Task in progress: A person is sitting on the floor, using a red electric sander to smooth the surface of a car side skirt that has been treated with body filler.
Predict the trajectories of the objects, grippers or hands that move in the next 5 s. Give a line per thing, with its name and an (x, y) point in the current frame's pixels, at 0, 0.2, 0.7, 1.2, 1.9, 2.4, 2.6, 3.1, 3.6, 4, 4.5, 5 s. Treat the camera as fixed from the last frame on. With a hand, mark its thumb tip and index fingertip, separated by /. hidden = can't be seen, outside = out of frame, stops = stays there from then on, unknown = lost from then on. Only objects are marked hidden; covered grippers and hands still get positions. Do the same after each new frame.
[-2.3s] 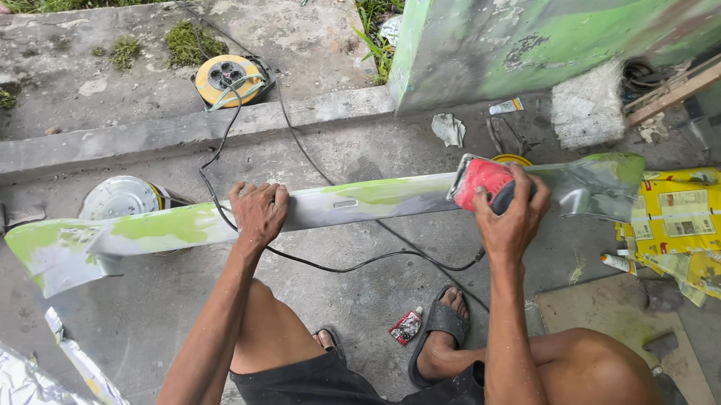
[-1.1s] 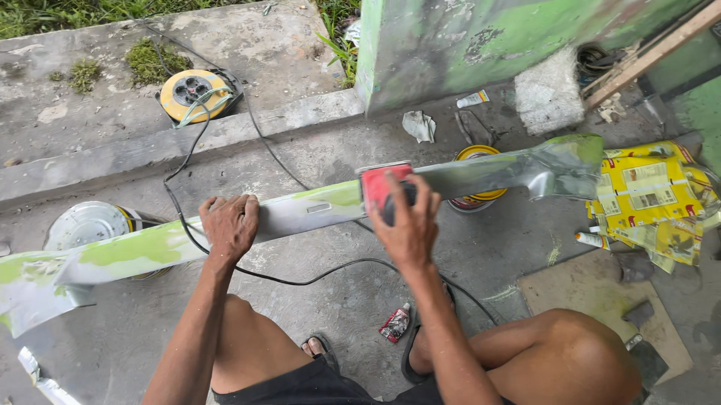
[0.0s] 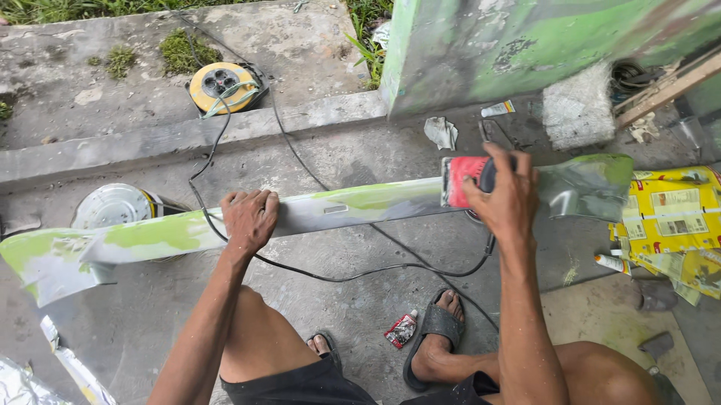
red electric sander: (470, 182) (424, 182) (302, 189) (342, 178) (439, 169) (323, 182) (278, 188) (350, 179) (430, 171) (345, 180) (294, 184) (409, 175)
left hand: (274, 195)/(272, 210) (274, 196)/(273, 211) (262, 192)/(269, 200) (267, 192)/(268, 198) (271, 190)/(273, 203) (258, 184)/(266, 186) (234, 177)/(241, 168) (257, 184)/(268, 186) (269, 186)/(283, 200) (258, 184)/(274, 188) (250, 181)/(267, 180) (258, 186)/(275, 187)
right hand: (470, 185)/(488, 150) (420, 178)/(428, 142) (288, 178)/(292, 150) (332, 163)/(333, 135) (430, 149)/(438, 121) (304, 167)/(311, 136) (262, 178)/(266, 153) (341, 163)/(346, 135) (427, 158)/(430, 130) (340, 172)/(339, 145) (287, 182)/(286, 161) (406, 164)/(412, 138)

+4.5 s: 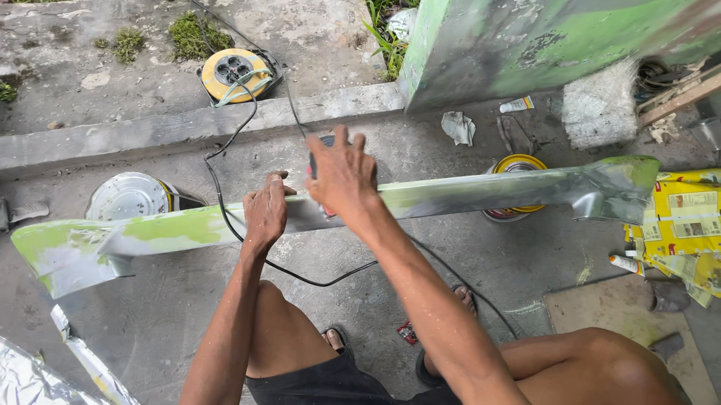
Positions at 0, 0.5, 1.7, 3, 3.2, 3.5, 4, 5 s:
red electric sander: (322, 180) (440, 173) (390, 175) (420, 170) (490, 165) (556, 164) (540, 167) (312, 185)
left hand: (277, 176)/(290, 175) (284, 181)/(299, 181) (282, 182)/(299, 184) (297, 187)/(292, 203) (296, 188)/(292, 203) (294, 189)/(290, 207) (303, 185)/(299, 201) (285, 191)/(290, 179)
right hand: (316, 178)/(315, 156) (438, 162)/(445, 135) (384, 164)/(392, 136) (414, 155)/(420, 131) (487, 152)/(498, 124) (562, 150)/(577, 124) (544, 155)/(560, 129) (298, 172)/(299, 146)

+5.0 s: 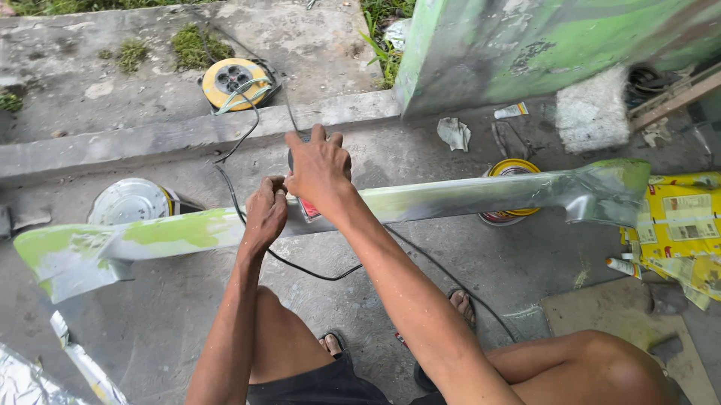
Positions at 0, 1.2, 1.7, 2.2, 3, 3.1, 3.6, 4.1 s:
red electric sander: (306, 187) (348, 179) (370, 175) (447, 172) (329, 179) (348, 182) (403, 176) (312, 184)
left hand: (281, 193)/(286, 182) (299, 189)/(299, 193) (295, 191)/(295, 200) (297, 192)/(297, 199) (295, 193)/(295, 202) (294, 192)/(296, 201) (294, 193)/(296, 200) (283, 179)/(292, 189)
right hand: (293, 174)/(294, 149) (336, 171)/(341, 142) (363, 162)/(367, 135) (445, 157)/(451, 130) (324, 186)/(323, 163) (342, 180)/(343, 151) (400, 169)/(404, 139) (305, 176)/(306, 151)

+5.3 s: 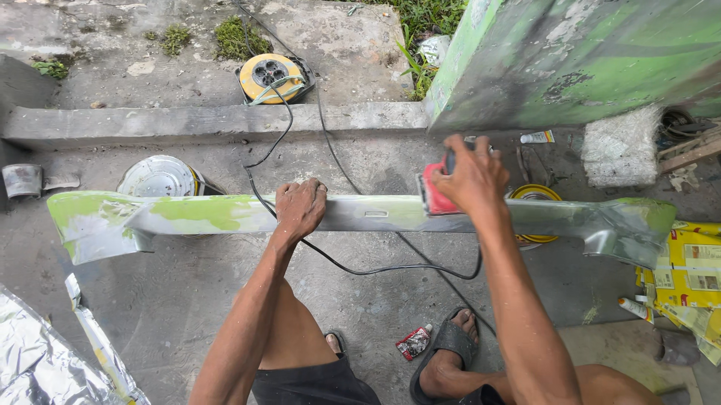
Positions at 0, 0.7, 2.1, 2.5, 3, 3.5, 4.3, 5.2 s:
red electric sander: (442, 185) (356, 178) (336, 183) (391, 182) (528, 192) (433, 190) (387, 189) (405, 190)
left hand: (323, 188)/(322, 196) (320, 187)/(320, 193) (304, 173)/(318, 181) (326, 187)/(321, 200) (325, 191)/(321, 204) (326, 185)/(326, 198) (325, 186)/(325, 202) (327, 191)/(326, 200)
right hand: (440, 177)/(449, 149) (347, 165)/(349, 138) (326, 175)/(330, 150) (387, 172)/(395, 150) (533, 179)/(547, 156) (431, 181)/(441, 155) (384, 181)/(391, 155) (407, 182)/(414, 155)

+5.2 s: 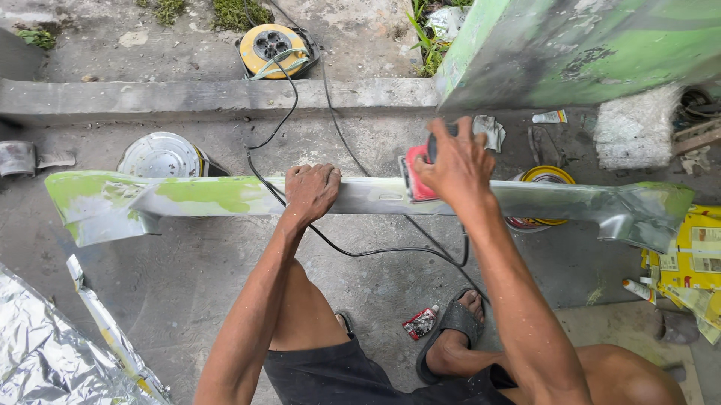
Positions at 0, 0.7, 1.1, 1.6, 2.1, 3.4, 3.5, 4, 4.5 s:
red electric sander: (421, 170) (416, 167) (362, 165) (433, 165) (478, 170) (479, 168) (491, 170) (403, 166) (381, 162)
left hand: (338, 171)/(335, 181) (339, 170)/(337, 177) (337, 171)/(334, 182) (337, 172)/(333, 183) (338, 171)/(334, 183) (336, 172)/(331, 182) (336, 172)/(331, 183) (334, 165)/(336, 177) (332, 157)/(334, 165)
right hand: (424, 162)/(432, 133) (416, 159)/(424, 130) (356, 157)/(362, 130) (434, 152)/(444, 125) (482, 159)/(494, 131) (478, 154)/(492, 130) (491, 155)/(506, 128) (398, 152)/(409, 125) (378, 151)/(382, 131)

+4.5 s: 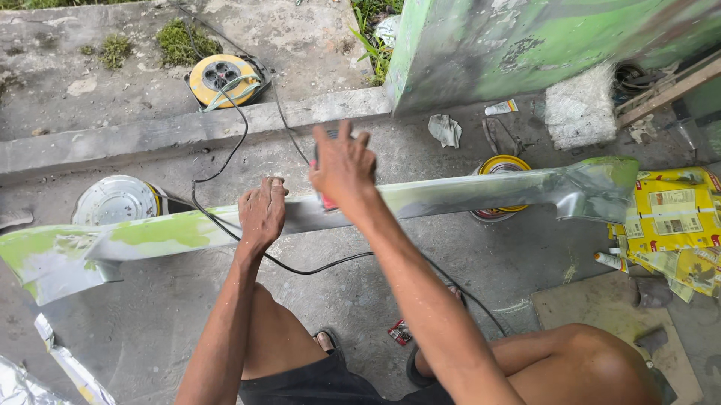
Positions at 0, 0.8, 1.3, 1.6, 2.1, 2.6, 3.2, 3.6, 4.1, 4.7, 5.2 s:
red electric sander: (327, 178) (451, 168) (335, 178) (354, 170) (513, 160) (566, 156) (471, 167) (381, 179) (264, 185) (334, 182) (436, 172)
left hand: (279, 180)/(286, 187) (293, 191)/(291, 205) (284, 185)/(290, 196) (288, 189)/(283, 201) (280, 195)/(271, 207) (344, 185)/(332, 199) (347, 184)/(340, 191) (252, 197)/(250, 205) (191, 208)/(197, 213) (192, 215)/(192, 220) (192, 214)/(193, 220)
right hand: (321, 168)/(322, 148) (447, 151)/(456, 126) (325, 164)/(324, 138) (346, 161)/(348, 137) (516, 150)/(526, 125) (570, 150)/(580, 123) (469, 159)/(476, 130) (376, 172)/(379, 142) (247, 194)/(243, 167) (330, 177)/(331, 149) (437, 164)/(451, 135)

